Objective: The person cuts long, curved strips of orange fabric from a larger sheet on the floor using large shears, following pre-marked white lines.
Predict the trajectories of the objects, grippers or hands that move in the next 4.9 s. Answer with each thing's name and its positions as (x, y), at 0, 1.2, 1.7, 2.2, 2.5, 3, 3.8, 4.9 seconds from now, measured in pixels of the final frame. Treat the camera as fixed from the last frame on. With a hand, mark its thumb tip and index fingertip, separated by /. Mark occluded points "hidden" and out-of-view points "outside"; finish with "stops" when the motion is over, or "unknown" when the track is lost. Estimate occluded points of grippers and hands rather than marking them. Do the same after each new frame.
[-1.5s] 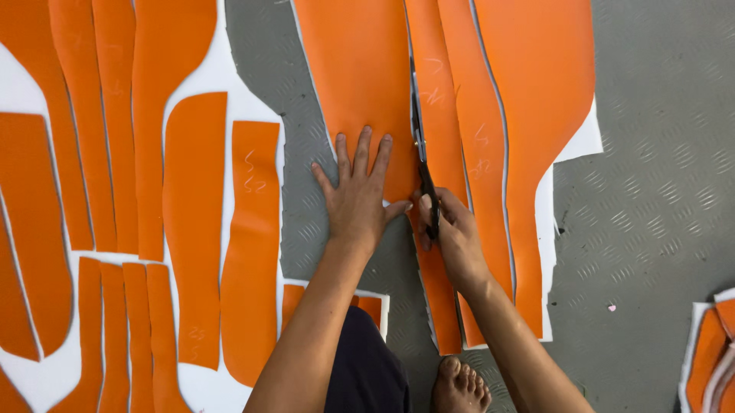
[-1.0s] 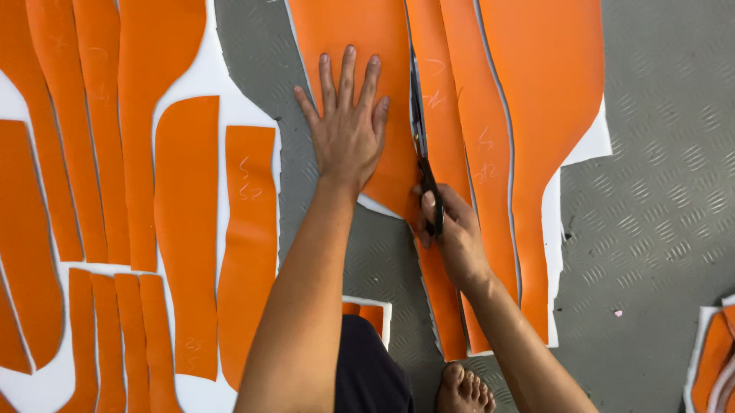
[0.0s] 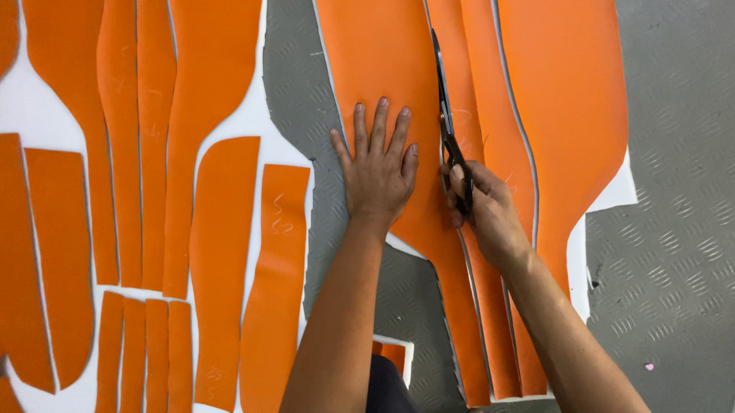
large black shears: (448, 132) (440, 38) (439, 21) (432, 14) (467, 116) (610, 312) outside outside
left hand: (412, 148)/(404, 111) (413, 148)/(403, 111) (414, 149)/(405, 113) (410, 150)/(402, 111) (412, 148)/(401, 115) (418, 153)/(408, 122) (546, 292)/(548, 242) (545, 294)/(548, 244)
right hand: (455, 170)/(442, 178) (450, 69)/(445, 95) (448, 51)/(436, 80) (430, 37)/(429, 64) (470, 160)/(462, 161) (607, 372)/(595, 350) outside outside

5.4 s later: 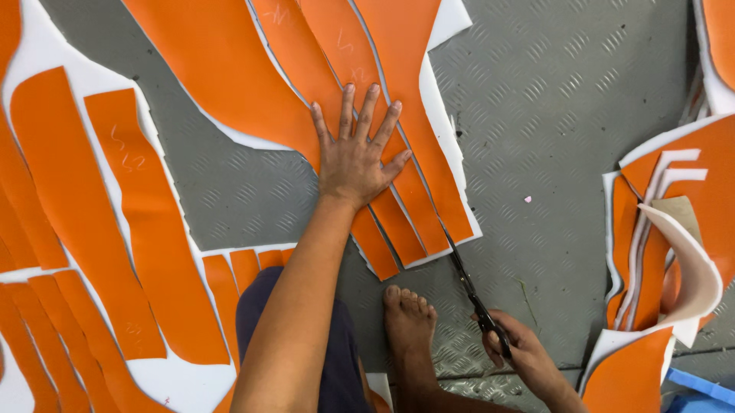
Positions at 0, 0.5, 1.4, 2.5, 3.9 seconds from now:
large black shears: (467, 285) (456, 269) (452, 252) (430, 198) (399, 128)
left hand: (409, 155)/(397, 103) (409, 158)/(396, 104) (407, 157)/(396, 106) (369, 95)/(353, 49) (364, 95)/(345, 47)
right hand: (488, 333)/(473, 320) (467, 310)/(454, 298) (468, 285)/(449, 276) (444, 243)/(436, 237) (416, 177)/(407, 178)

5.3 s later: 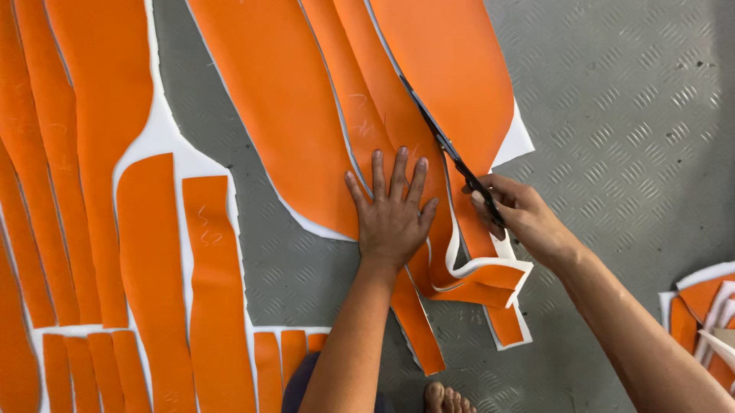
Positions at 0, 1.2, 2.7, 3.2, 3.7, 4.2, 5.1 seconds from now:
large black shears: (450, 151) (409, 90) outside (360, 2) outside (648, 76) outside
wide tapered orange fabric panel: (459, 92) (459, 92) (459, 92) (459, 92) (459, 92) (697, 99) (689, 207)
narrow curved orange fabric strip: (363, 138) (363, 138) (363, 138) (363, 138) (363, 138) (363, 138) (386, 161)
narrow curved orange fabric strip: (409, 132) (409, 132) (409, 132) (409, 132) (409, 132) (409, 132) (431, 164)
right hand: (477, 198)/(468, 200) (422, 123)/(421, 143) (362, 25)/(368, 49) (372, 21)/(380, 52) (373, 12)/(380, 33) (622, 125)/(623, 126) (429, 405)/(435, 391)

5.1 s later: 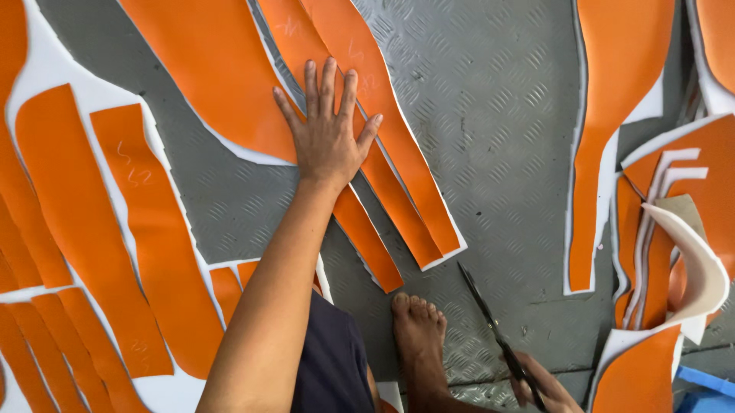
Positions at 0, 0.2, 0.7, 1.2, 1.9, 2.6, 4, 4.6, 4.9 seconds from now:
large black shears: (496, 330) (474, 309) (471, 311) (464, 307) (465, 309) (459, 294) (430, 249) (417, 217) (415, 214)
left hand: (379, 118)/(352, 72) (382, 123)/(356, 78) (425, 239)/(420, 178) (426, 253)/(426, 183) (426, 254)/(426, 181) (424, 254)/(424, 182) (397, 219)/(368, 142) (398, 217)/(367, 141) (367, 137)/(337, 92)
right hand: (399, 319)/(405, 307) (400, 323)/(409, 307) (493, 354)/(477, 336) (481, 353)/(471, 336) (484, 354)/(471, 339) (476, 342)/(465, 328) (448, 297)/(439, 280) (438, 263)/(430, 258) (435, 265)/(427, 256)

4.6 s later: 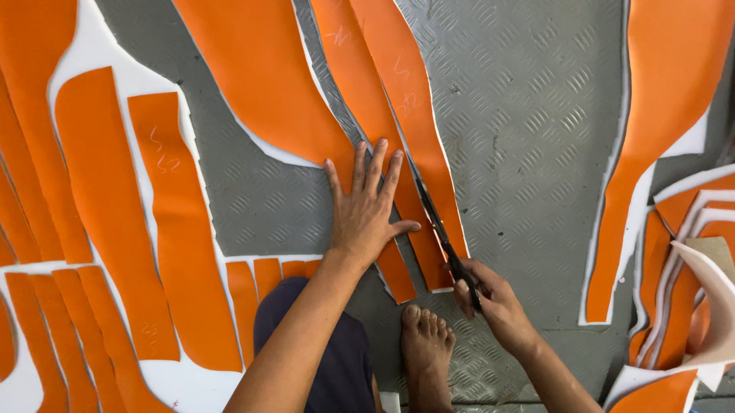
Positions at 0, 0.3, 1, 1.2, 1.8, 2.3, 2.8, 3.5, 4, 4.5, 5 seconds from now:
large black shears: (440, 232) (438, 229) (423, 195) (420, 190) (407, 160) (398, 136) (395, 121) (421, 170) (412, 154) (396, 117) (385, 86)
left hand: (421, 231)/(398, 151) (400, 148)/(375, 100) (368, 99)/(355, 61) (368, 100)/(354, 62) (364, 100)/(350, 58) (360, 99)/(344, 58) (359, 98)/(342, 57) (340, 15)/outside (337, 18)/outside stops
right hand: (457, 281)/(449, 275) (454, 283)/(445, 273) (440, 241)/(425, 236) (432, 235)/(423, 228) (422, 200)/(410, 202) (415, 185)/(405, 184) (407, 162)/(402, 164) (434, 213)/(428, 209) (427, 197)/(419, 195) (413, 164)/(403, 166) (400, 129)/(395, 142)

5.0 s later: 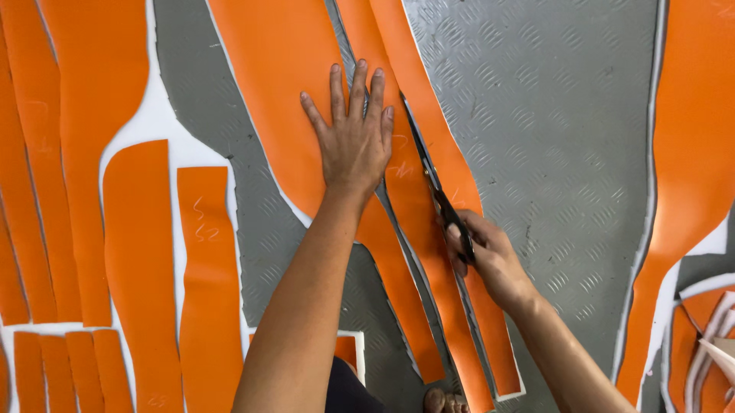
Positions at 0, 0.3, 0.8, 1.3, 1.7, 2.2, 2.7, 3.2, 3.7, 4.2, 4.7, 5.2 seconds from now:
large black shears: (434, 180) (428, 169) (421, 142) (412, 120) (407, 103) (400, 87) (392, 66) (378, 35) (382, 18) (561, 131) (598, 163) (598, 163)
left hand: (390, 111)/(378, 76) (388, 110)/(376, 74) (388, 110)/(376, 70) (387, 112)/(373, 72) (387, 112)/(372, 72) (388, 112)/(374, 72) (388, 115)/(373, 72) (388, 114)/(373, 72) (386, 114)/(373, 72) (387, 110)/(371, 74) (401, 117)/(383, 78) (405, 88)/(374, 37)
right hand: (449, 224)/(439, 231) (443, 215)/(432, 219) (439, 189)/(431, 196) (430, 167)/(424, 175) (424, 145)/(421, 159) (413, 129)/(411, 139) (407, 109)/(403, 120) (395, 81)/(392, 95) (395, 69)/(393, 77) (550, 191)/(571, 173) (487, 268)/(522, 231) (454, 304)/(493, 257)

